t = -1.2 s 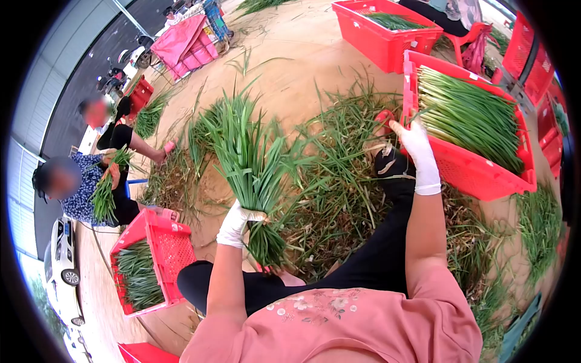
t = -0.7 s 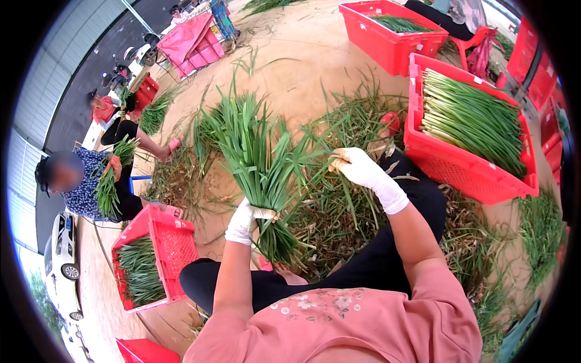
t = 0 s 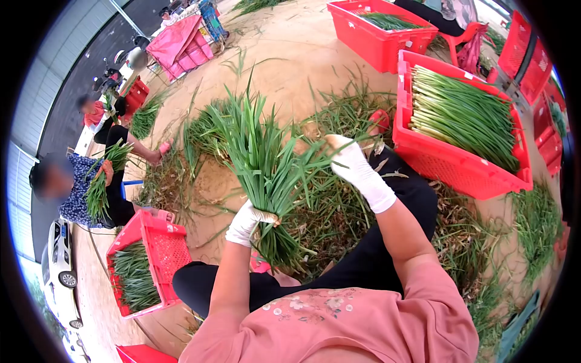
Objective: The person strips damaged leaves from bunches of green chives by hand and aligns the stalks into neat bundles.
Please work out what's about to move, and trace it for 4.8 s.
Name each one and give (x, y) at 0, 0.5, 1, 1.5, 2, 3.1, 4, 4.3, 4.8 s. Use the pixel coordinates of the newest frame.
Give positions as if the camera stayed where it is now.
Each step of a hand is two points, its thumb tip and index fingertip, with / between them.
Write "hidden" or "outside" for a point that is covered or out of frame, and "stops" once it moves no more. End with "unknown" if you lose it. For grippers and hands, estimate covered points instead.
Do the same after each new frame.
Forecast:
bunch of green chives: (263, 180) (247, 184) (210, 172) (255, 149) (304, 179) (264, 197) (283, 193) (270, 197) (222, 188)
left hand: (277, 221)/(280, 200) (265, 219)/(263, 196) (235, 188)/(229, 181) (254, 153)/(249, 139) (281, 248)/(288, 216) (281, 227)/(285, 220) (307, 244)/(292, 225) (271, 214)/(272, 200) (252, 205)/(243, 196)
right hand: (329, 145)/(324, 138) (383, 121)/(384, 110) (249, 225)/(248, 181) (254, 183)/(254, 175) (308, 146)/(303, 145) (293, 201)/(291, 200) (282, 226)/(283, 218) (280, 237)/(275, 219) (282, 256)/(278, 216)

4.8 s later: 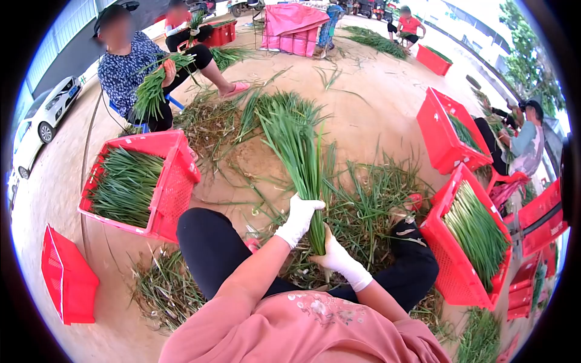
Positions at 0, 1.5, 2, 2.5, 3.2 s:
bunch of green chives: (303, 174) (341, 146) (323, 156) (299, 167) (273, 171)
left hand: (322, 204)/(317, 193) (299, 161)/(313, 141) (281, 165)/(300, 141) (263, 165)/(287, 142) (249, 166)/(268, 151)
right hand: (313, 259)/(328, 225) (416, 169)/(425, 162) (436, 179)/(439, 175) (379, 173)/(384, 165) (377, 185)/(389, 159)

